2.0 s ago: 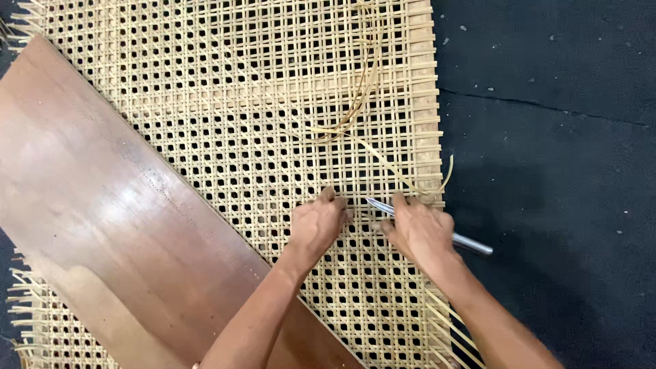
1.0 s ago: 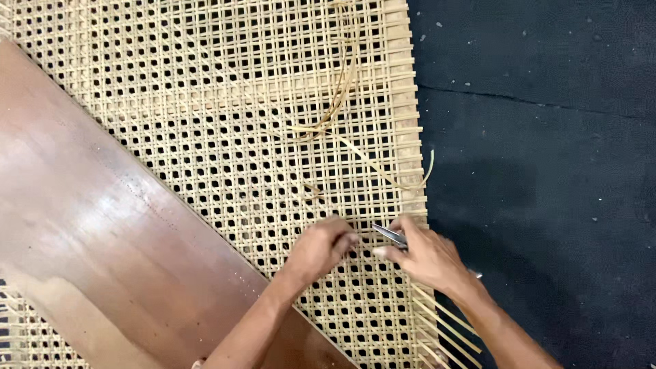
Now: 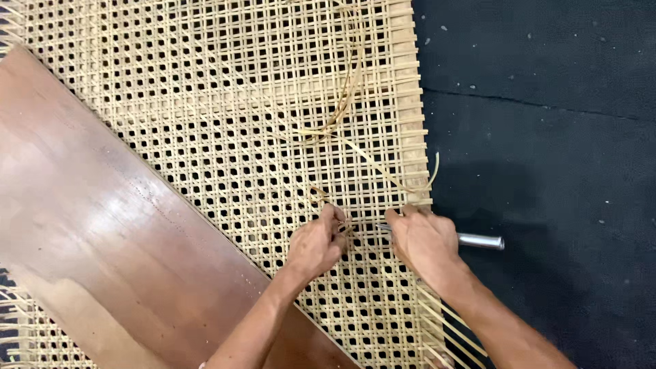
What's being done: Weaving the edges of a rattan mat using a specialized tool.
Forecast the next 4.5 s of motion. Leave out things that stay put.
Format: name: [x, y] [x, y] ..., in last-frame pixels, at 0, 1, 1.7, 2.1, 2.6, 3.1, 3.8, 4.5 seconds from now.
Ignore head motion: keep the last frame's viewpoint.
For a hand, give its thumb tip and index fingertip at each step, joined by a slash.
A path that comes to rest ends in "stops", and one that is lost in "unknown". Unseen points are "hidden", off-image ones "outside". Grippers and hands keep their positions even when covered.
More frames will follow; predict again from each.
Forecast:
pointed metal weaving tool with black grip: [439, 236] [428, 242] [408, 238] [426, 281] [403, 241] [473, 336] [453, 248] [419, 249]
short rattan strand: [343, 225] [338, 229] [358, 228] [375, 243] [336, 204] [399, 271] [363, 248] [382, 248]
left hand: [336, 243]/[341, 226] [339, 238]/[341, 223] [355, 234]/[362, 215] [341, 219]/[341, 213] [329, 201]/[330, 188] [332, 203]/[336, 201] [357, 266]/[350, 275] [372, 252]/[372, 247]
right hand: [398, 234]/[395, 233] [384, 235]/[388, 230] [381, 238]/[384, 231] [404, 283]/[410, 271] [369, 238]/[377, 242] [448, 343]/[443, 326] [412, 253]/[408, 238] [394, 250]/[400, 242]

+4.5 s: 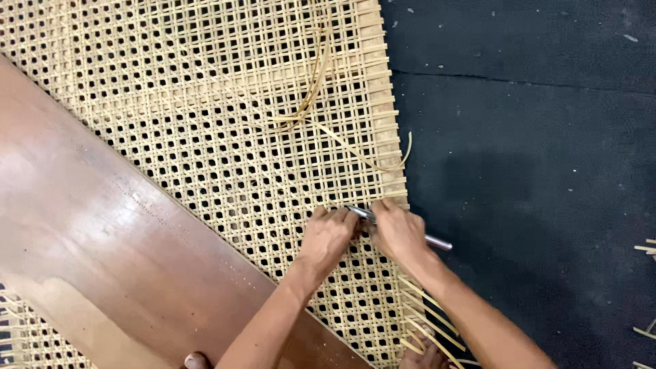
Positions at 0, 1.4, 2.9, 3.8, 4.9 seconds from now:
pointed metal weaving tool with black grip: [398, 227] [434, 240] [416, 256] [471, 269] [438, 259]
short rattan strand: [361, 228] [358, 239] [373, 232] [382, 252] [390, 253]
left hand: [351, 232]/[350, 227] [351, 244]/[352, 251] [362, 232]/[365, 224] [372, 256]/[368, 270] [376, 255]/[376, 251]
right hand: [374, 229]/[379, 222] [399, 241]/[395, 235] [391, 251]/[396, 248] [430, 260]/[429, 254] [402, 257]/[409, 245]

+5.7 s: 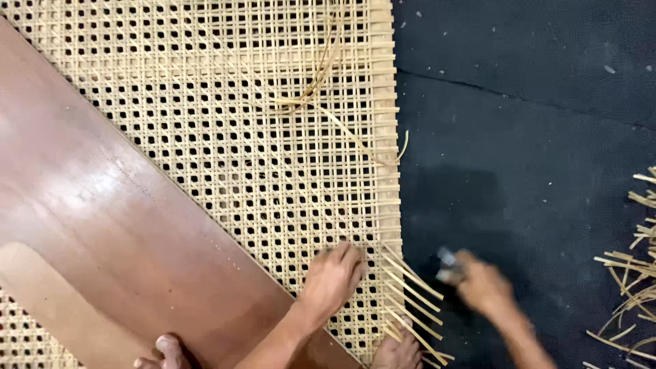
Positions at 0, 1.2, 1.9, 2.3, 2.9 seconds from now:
pointed metal weaving tool with black grip: [458, 269] [425, 268] [409, 225] [330, 272] [349, 265]
long rattan strand: hidden hidden hidden [283, 107] [288, 207]
left hand: [359, 259]/[361, 259] [262, 241]/[262, 241] [293, 160]/[283, 164] [270, 134]/[275, 118] [309, 252]/[328, 253]
right hand: [440, 279]/[445, 269] [396, 258]/[395, 255] [383, 244]/[353, 198] [318, 274]/[290, 244] [320, 267]/[322, 260]

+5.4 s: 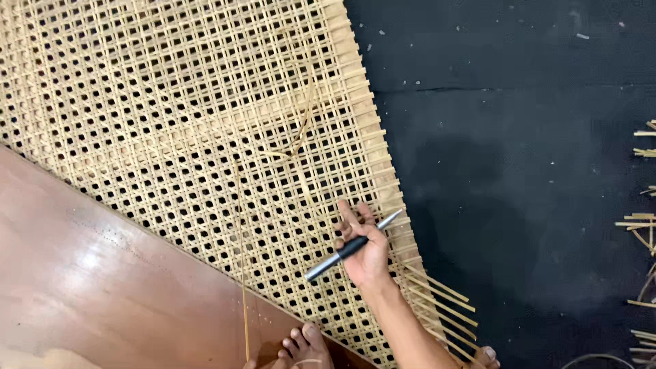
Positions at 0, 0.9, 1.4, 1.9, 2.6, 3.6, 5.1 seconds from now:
pointed metal weaving tool with black grip: [354, 246] [376, 256] [348, 255] [354, 273] [377, 258] [370, 277] [379, 303]
left hand: [300, 337]/[291, 328] [306, 329]/[298, 319] [305, 323]/[305, 325] [308, 318]/[305, 325] [305, 318]/[307, 327] [306, 323]/[305, 330] unknown
right hand: [352, 229]/[357, 207] [371, 237]/[381, 213] [347, 236]/[358, 218] [348, 250]/[357, 225] [376, 240]/[384, 222] [369, 257]/[376, 241] [375, 277]/[380, 252]

